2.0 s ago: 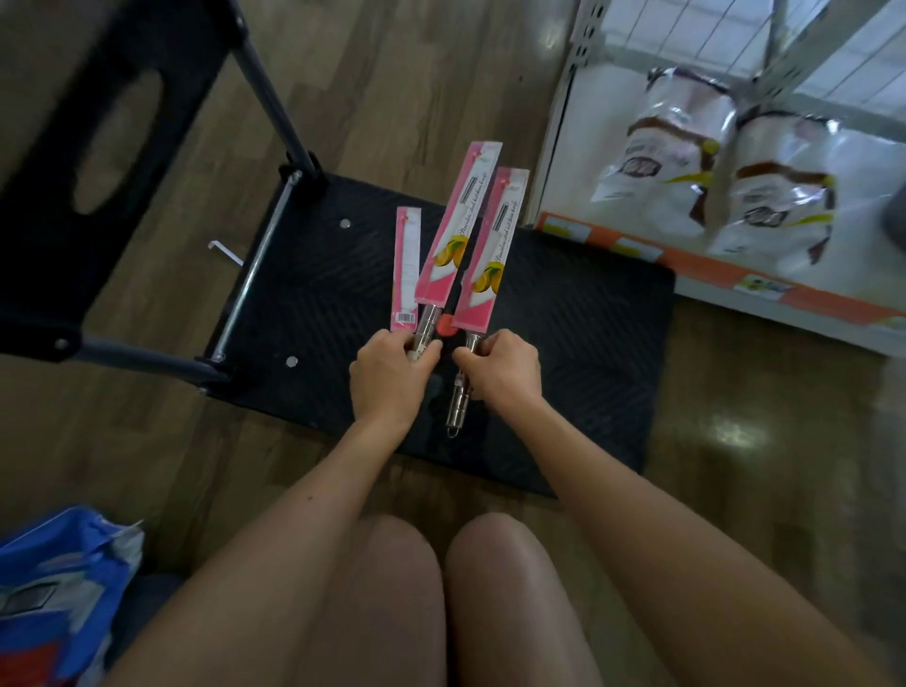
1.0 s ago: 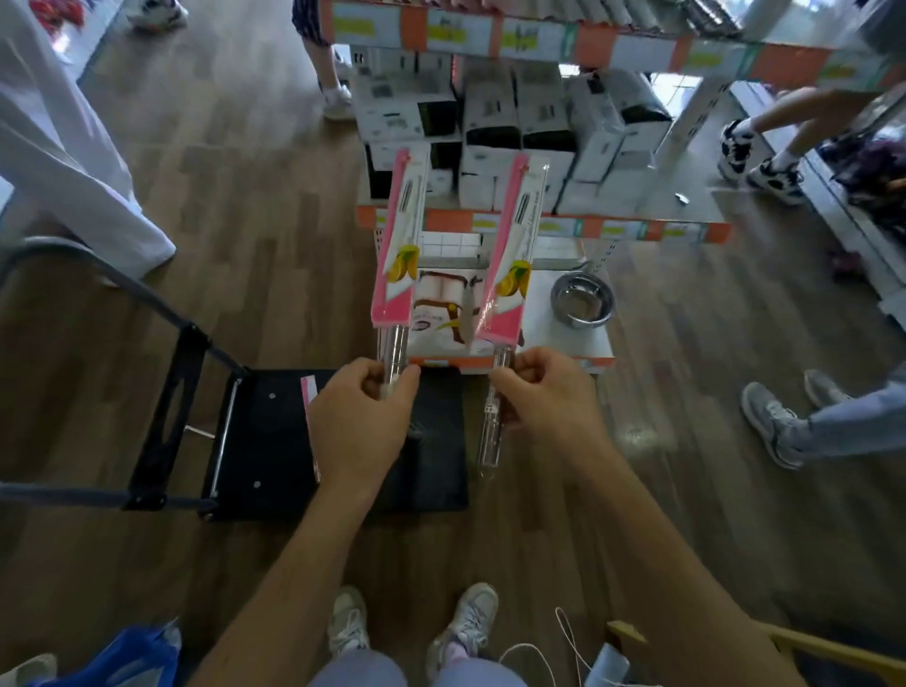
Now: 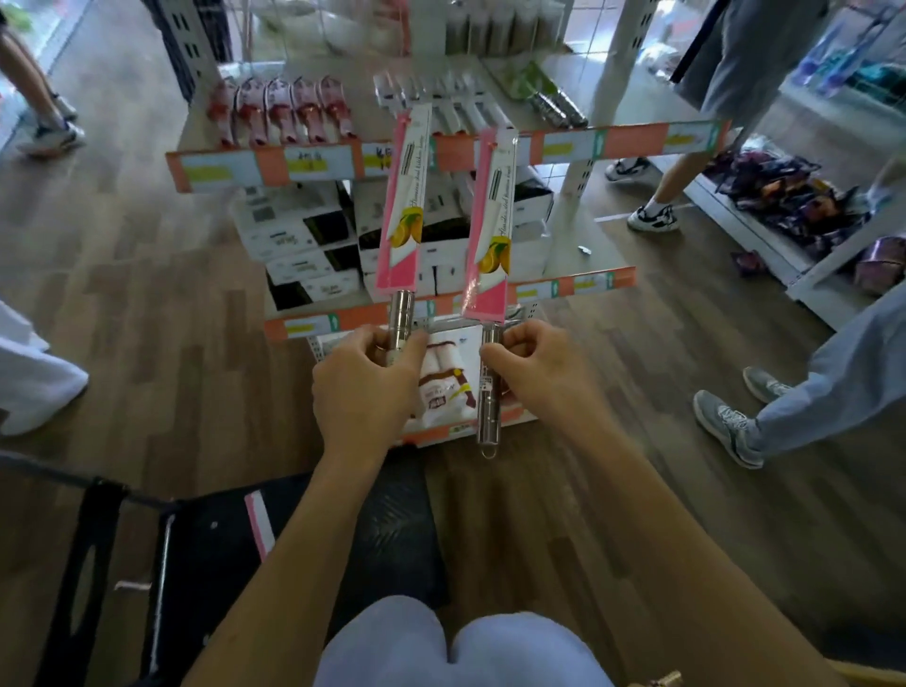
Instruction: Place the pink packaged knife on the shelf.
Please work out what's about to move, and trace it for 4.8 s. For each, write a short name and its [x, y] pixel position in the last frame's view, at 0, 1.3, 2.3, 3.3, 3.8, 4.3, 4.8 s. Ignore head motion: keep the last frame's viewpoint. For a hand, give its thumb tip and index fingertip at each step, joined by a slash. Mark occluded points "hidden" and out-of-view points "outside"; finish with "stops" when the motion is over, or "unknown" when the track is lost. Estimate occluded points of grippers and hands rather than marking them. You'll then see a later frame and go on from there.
pink packaged knife: [490, 288] [582, 94] stops
pink packaged knife: [402, 266] [595, 23] [602, 20] [638, 22] [645, 41] [631, 58] [621, 67]
left hand: [424, 325]/[409, 349] [572, 95]/[570, 116] [582, 87]/[579, 109] [630, 72]/[616, 86] [606, 124]/[594, 135] [601, 133]/[599, 127] [606, 126]/[597, 129]
right hand: [478, 340]/[490, 345] [597, 101]/[600, 117] [592, 97]/[597, 118] [603, 68]/[610, 89] [623, 73]/[629, 91] [613, 91]/[622, 106] [604, 90]/[611, 114]

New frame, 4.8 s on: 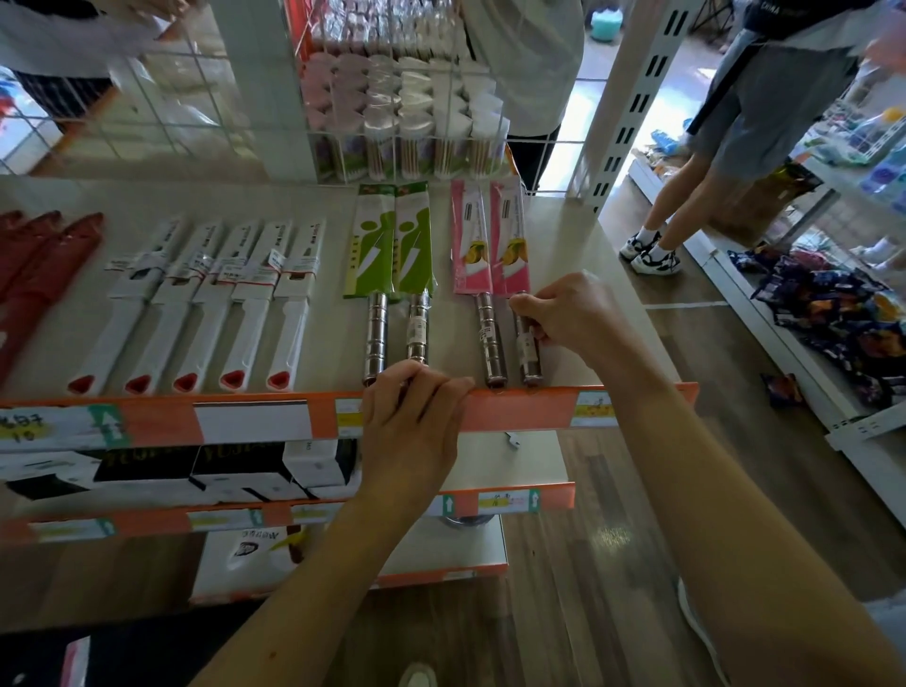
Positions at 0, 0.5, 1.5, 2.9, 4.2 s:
pink packaged knife: [75, 664] [75, 664] [75, 664] [75, 664] outside
left hand: [463, 388]/[461, 376] [462, 387]/[462, 378] [152, 576]/[173, 496] outside outside
right hand: [506, 288]/[523, 317] [517, 296]/[532, 331] [283, 496]/[319, 453] outside outside

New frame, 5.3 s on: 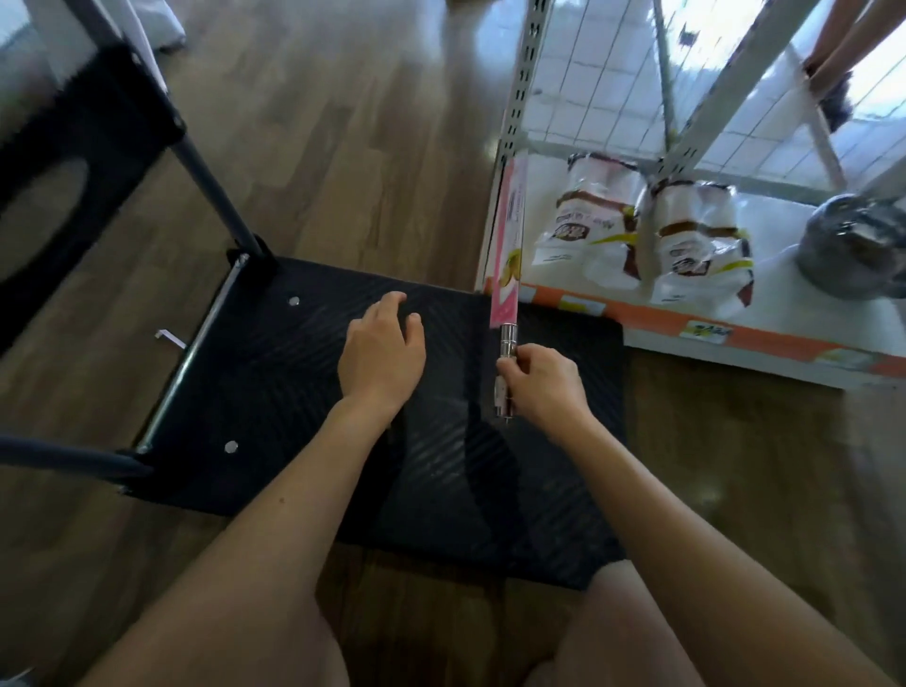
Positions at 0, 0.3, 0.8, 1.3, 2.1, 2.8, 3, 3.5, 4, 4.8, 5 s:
pink packaged knife: [505, 290] [722, 5] hidden hidden hidden hidden hidden hidden hidden hidden hidden
left hand: [413, 305]/[399, 283] outside unknown
right hand: [501, 352]/[499, 368] [774, 106]/[735, 173] unknown

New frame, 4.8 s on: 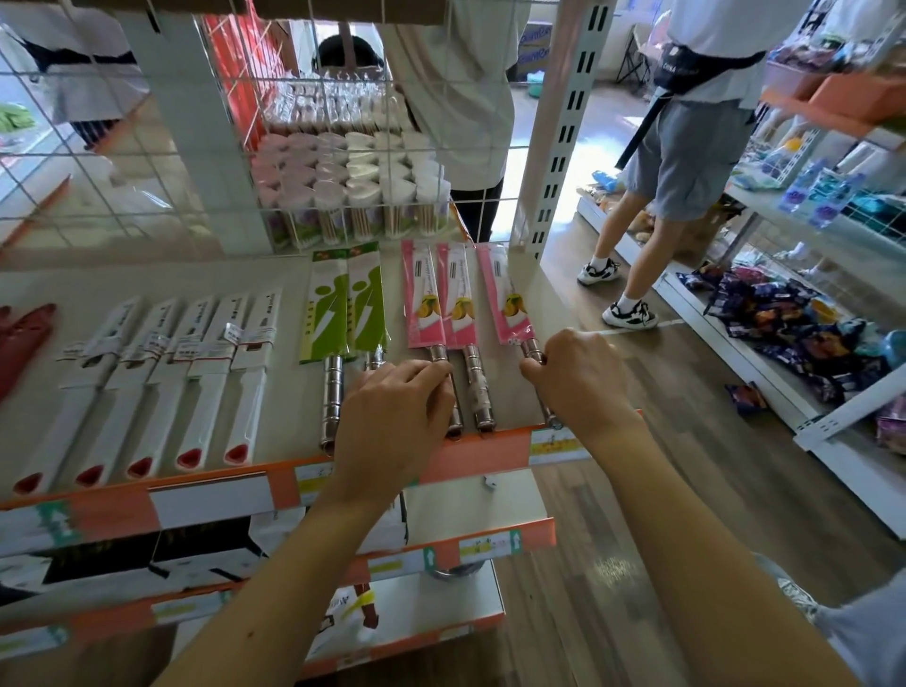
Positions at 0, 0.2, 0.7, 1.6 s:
right hand: [533, 355]/[560, 377] [529, 354]/[557, 376] [494, 344]/[527, 366] [478, 365]/[487, 376]

